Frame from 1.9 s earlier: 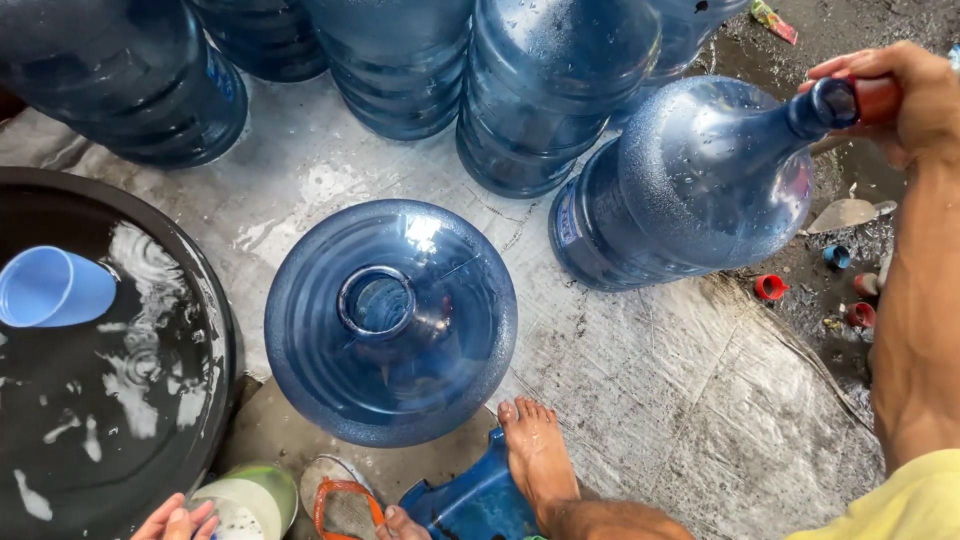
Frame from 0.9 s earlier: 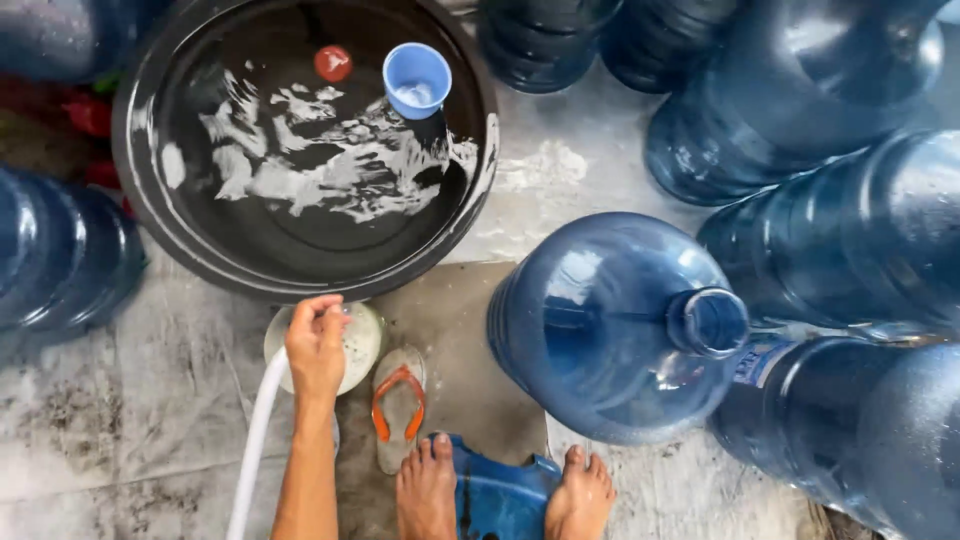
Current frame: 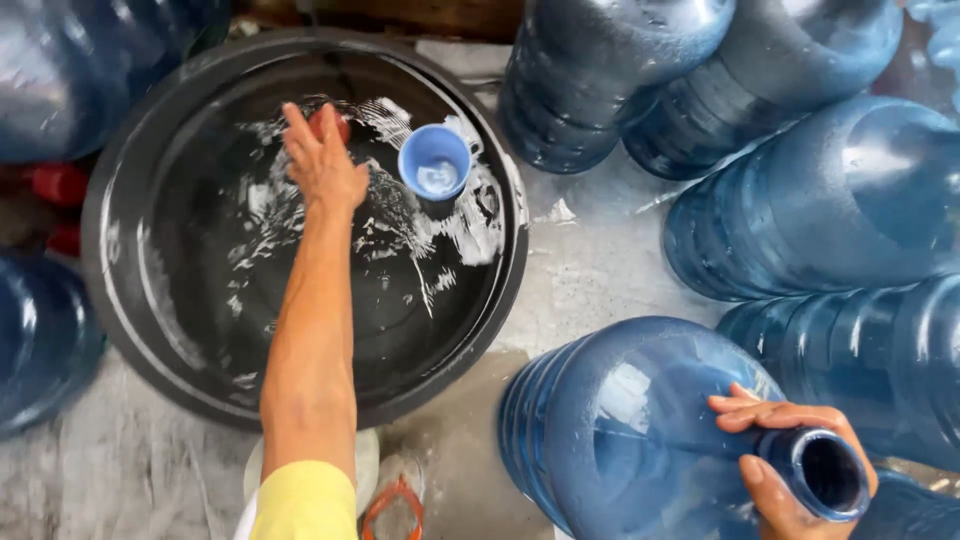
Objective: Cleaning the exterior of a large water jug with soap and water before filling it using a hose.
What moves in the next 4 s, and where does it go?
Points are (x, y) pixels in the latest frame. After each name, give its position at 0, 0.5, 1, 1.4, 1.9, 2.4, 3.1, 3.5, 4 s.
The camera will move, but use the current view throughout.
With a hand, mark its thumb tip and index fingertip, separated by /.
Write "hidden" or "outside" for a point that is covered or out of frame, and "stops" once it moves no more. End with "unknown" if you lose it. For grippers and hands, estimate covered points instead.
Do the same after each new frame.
large blue water jug: (660, 435) (660, 401) (651, 399) (637, 393) (630, 387) (618, 418) (690, 362) (650, 404) (641, 452)
light blue plastic cup: (435, 162) (435, 162) (435, 162) (451, 143) (439, 227) (662, 243) (349, 324) (427, 288) (721, 304)
red bottle cap: (331, 127) (330, 189) (358, 233) (396, 285) stops
left hand: (365, 167)/(324, 108) (342, 191)/(356, 186) (348, 210)/(382, 214) (446, 169)/(421, 160) (431, 253)/(420, 243) (626, 233)/(594, 177) (361, 360)/(319, 314) (448, 331)/(440, 298) (681, 304)/(620, 222)
right hand: (742, 444)/(761, 418) (727, 353)/(749, 325) (704, 334)/(727, 307) (701, 323)/(724, 296) (648, 302)/(681, 280) (609, 348)/(634, 297) (795, 279)/(859, 270) (748, 344)/(768, 334) (647, 405)/(700, 344)

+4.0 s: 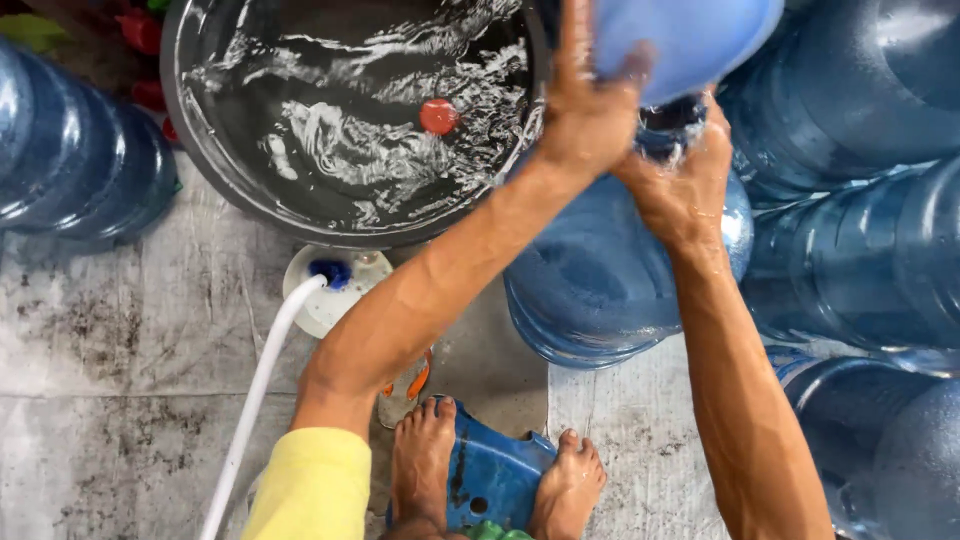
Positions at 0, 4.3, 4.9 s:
large blue water jug: (618, 252) (671, 218) (672, 223)
light blue plastic cup: (682, 42) (258, 89) (258, 89)
long white brush with blue bristles: (255, 397) (255, 397) (310, 390)
left hand: (649, 49)/outside (383, 328)/(443, 289) (259, 472)/(254, 466)
right hand: (605, 127)/(656, 69) (551, 406)/(573, 406) (726, 163)/(759, 124)

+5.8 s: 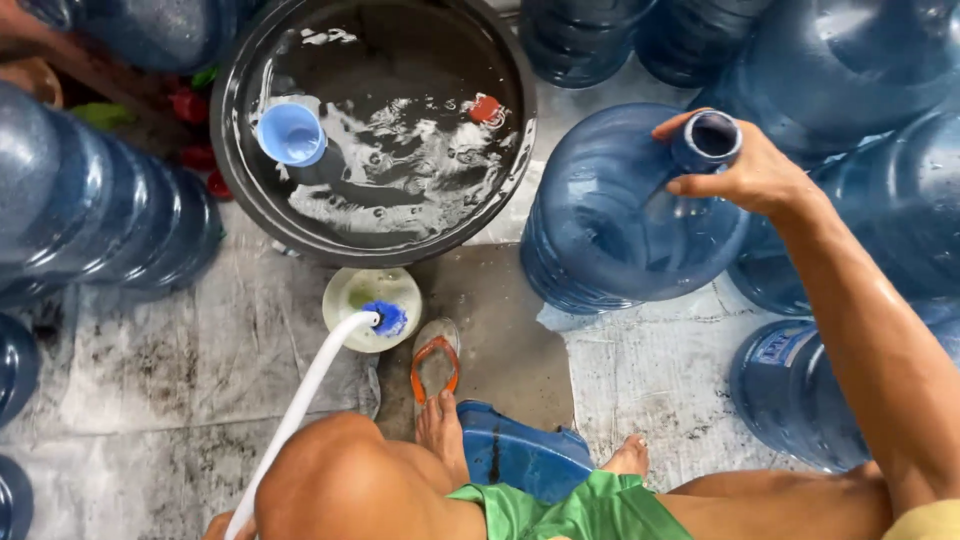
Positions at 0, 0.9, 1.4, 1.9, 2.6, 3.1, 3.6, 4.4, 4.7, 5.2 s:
large blue water jug: (633, 210) (639, 222) (639, 222) (639, 222) (622, 210) (613, 181) (618, 180) (615, 175) (616, 178) (617, 188)
long white brush with blue bristles: hidden (468, 226) (473, 241) (453, 282) (529, 299) (532, 353) (570, 352) (575, 339) (583, 332) (559, 341)

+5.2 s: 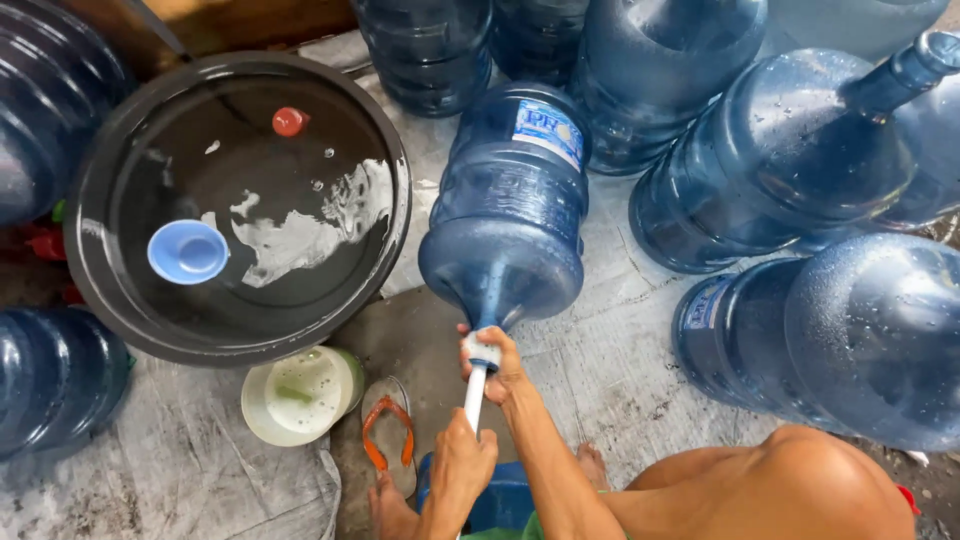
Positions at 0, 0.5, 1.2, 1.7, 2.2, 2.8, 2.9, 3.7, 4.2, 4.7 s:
left hand: (483, 433)/(474, 435) (458, 450)/(475, 480) (491, 458)/(482, 452) (484, 447)/(476, 444) (500, 466)/(483, 455) (448, 492)/(460, 494) (427, 477)/(473, 489) (468, 497)/(453, 482) (440, 474)/(406, 484) (448, 523)/(439, 511)

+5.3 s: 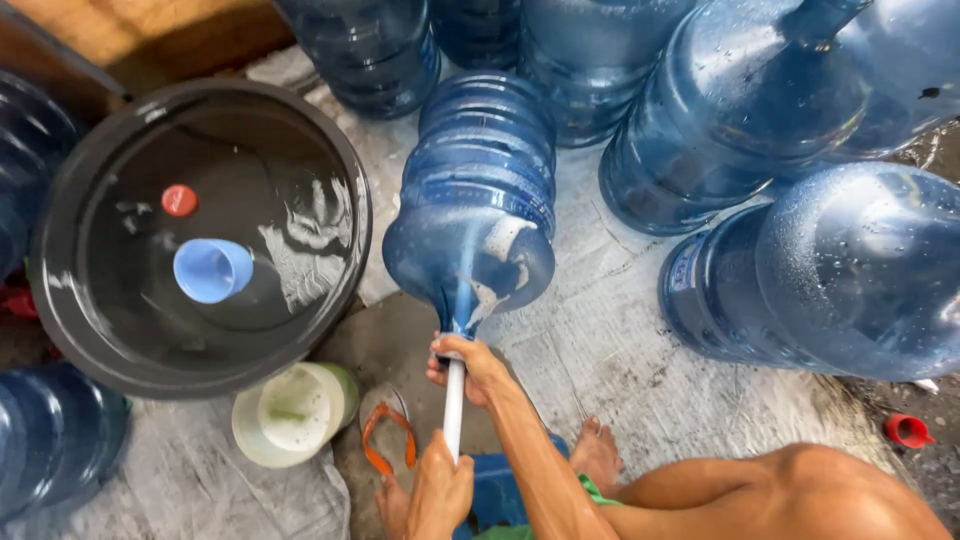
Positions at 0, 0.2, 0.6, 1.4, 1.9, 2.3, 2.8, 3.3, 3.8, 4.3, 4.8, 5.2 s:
large blue water jug: (474, 201) (483, 203) (476, 201) (471, 212) (469, 211) (471, 215) (485, 219) (468, 219) (470, 216) (478, 195) (483, 198) (480, 205)
left hand: (468, 465)/(468, 462) (475, 456)/(464, 447) (470, 454)/(465, 445) (462, 481)/(443, 489) (460, 415)/(469, 434) (477, 455)/(468, 450) (485, 465)/(466, 457) (470, 453)/(467, 448) (481, 462)/(462, 460) (474, 484)/(463, 485) (480, 524)/(465, 515) (462, 418)/(471, 445)
right hand: (437, 349)/(438, 342) (443, 350)/(444, 338) (437, 354)/(441, 344) (435, 356)/(440, 358) (433, 358)/(436, 353) (434, 368)/(440, 366) (453, 353)/(449, 344) (433, 355)/(445, 354) (437, 358)/(437, 362) (441, 336)/(445, 341) stops

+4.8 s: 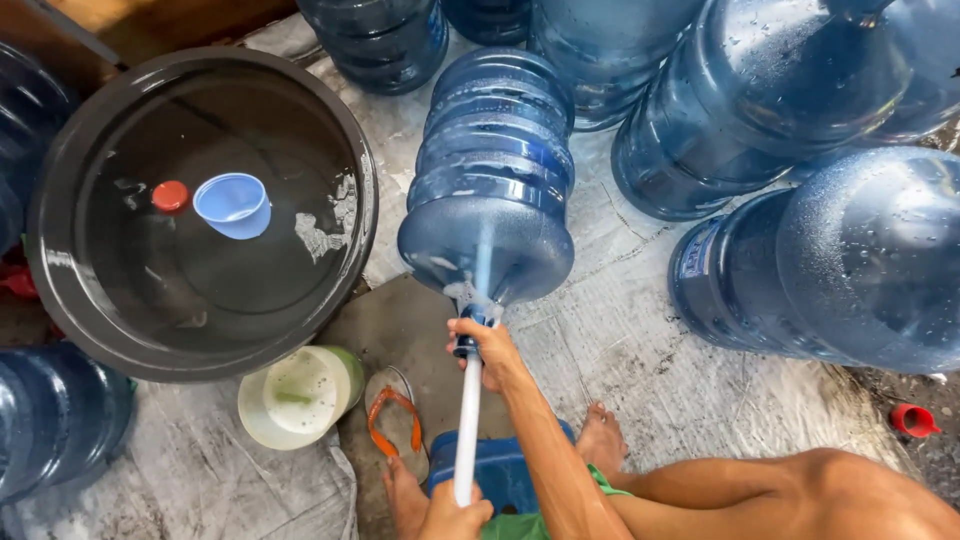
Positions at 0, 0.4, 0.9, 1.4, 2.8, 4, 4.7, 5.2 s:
large blue water jug: (489, 183) (486, 191) (488, 186) (484, 184) (481, 186) (486, 188) (447, 195) (422, 227)
light blue plastic cup: (233, 206) (233, 206) (233, 206) (233, 206) (233, 206) (233, 206) (233, 206) (259, 232)
long white brush with blue bristles: (473, 384) (469, 386) (469, 383) (453, 382) (451, 387) (464, 379) (341, 97) (531, 24)
left hand: (485, 514)/(470, 505) (466, 409)/(476, 436) (445, 443)/(428, 444) (456, 454)/(446, 473) (405, 486)/(381, 466) (444, 435)/(479, 414) (165, 302)/(211, 303) (278, 237)/(271, 261)
right hand: (450, 329)/(454, 333) (448, 334)/(453, 336) (450, 327)/(451, 331) (446, 324)/(444, 323) (433, 335)/(434, 343) (441, 332)/(441, 325) (424, 145)/(395, 163) (503, 129)/(450, 136)

